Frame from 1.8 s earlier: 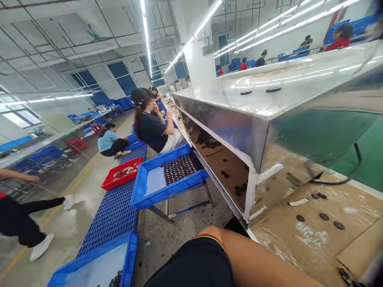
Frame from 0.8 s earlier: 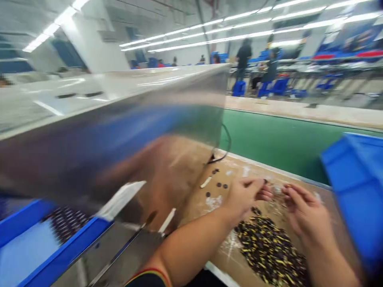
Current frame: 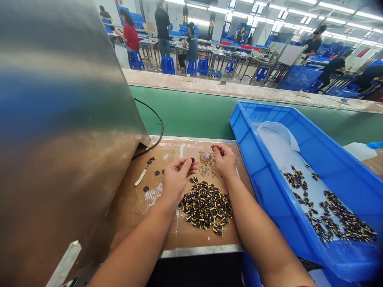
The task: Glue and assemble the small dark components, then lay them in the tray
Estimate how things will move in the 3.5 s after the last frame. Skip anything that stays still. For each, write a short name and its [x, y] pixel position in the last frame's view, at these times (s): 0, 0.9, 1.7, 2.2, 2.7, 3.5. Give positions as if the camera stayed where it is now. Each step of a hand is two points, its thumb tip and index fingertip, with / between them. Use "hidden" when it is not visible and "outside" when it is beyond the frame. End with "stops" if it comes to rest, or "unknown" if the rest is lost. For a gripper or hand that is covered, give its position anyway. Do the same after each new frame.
small black and yellow component: [212, 147] [208, 151] [214, 152] [202, 162] [199, 161] [198, 162]
right hand: [215, 148]/[212, 146] [210, 151]/[206, 149] [216, 151]/[215, 147] [206, 161]/[205, 160] [202, 166]/[201, 160] [204, 168]/[199, 162]

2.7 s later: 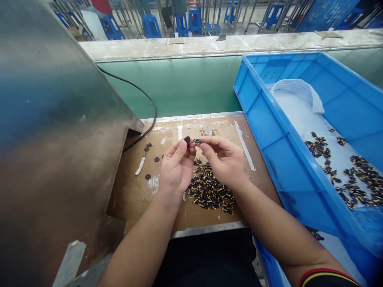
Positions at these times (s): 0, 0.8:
left hand: [186, 142]/[186, 141] [195, 146]/[191, 143]

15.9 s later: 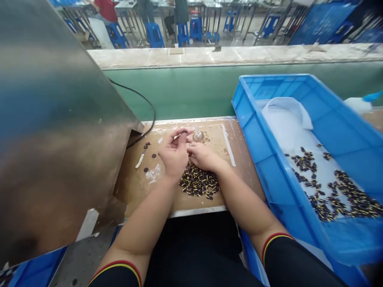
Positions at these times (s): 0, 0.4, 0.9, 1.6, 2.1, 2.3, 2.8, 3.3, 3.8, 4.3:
small black and yellow component: hidden [203, 126] [199, 129] [198, 129] [199, 124] [199, 130] [195, 135] [197, 136] [193, 135] [190, 136]
left hand: [185, 134]/[185, 132] [180, 135]/[180, 129] [179, 135]/[180, 130] [181, 133]/[183, 129] [185, 134]/[184, 131] [186, 135]/[185, 132] [190, 135]/[189, 135] [192, 140]/[191, 134] [184, 133]/[184, 135] [184, 135]/[186, 135]
right hand: [191, 157]/[185, 157] [202, 129]/[201, 126] [201, 129]/[199, 127] [200, 130]/[198, 127] [202, 125]/[200, 125] [202, 129]/[203, 128] [197, 134]/[198, 133] [199, 133]/[200, 133] [195, 136]/[194, 134] [192, 139]/[191, 134]

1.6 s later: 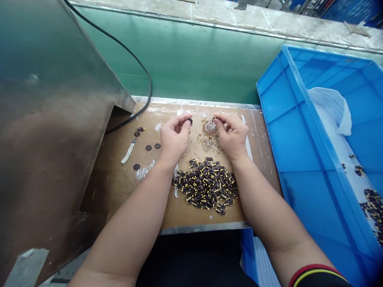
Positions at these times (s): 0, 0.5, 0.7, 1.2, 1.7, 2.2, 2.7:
dark round disc: [190, 121] [194, 122] [196, 124] [203, 126] [208, 127] [199, 126] [198, 127]
small black and yellow component: [214, 119] [221, 112] [219, 121] [214, 129] [217, 131] [213, 130] [207, 130]
left hand: [190, 122]/[192, 116] [195, 124]/[194, 119] [198, 126]/[196, 120] [205, 128]/[203, 127] [209, 136]/[209, 128] [198, 125]/[198, 126] [196, 126]/[198, 127]
right hand: [217, 120]/[214, 116] [225, 115]/[222, 113] [224, 121]/[225, 119] [218, 129]/[219, 127] [223, 128]/[222, 127] [216, 132]/[215, 128] [210, 136]/[209, 127]

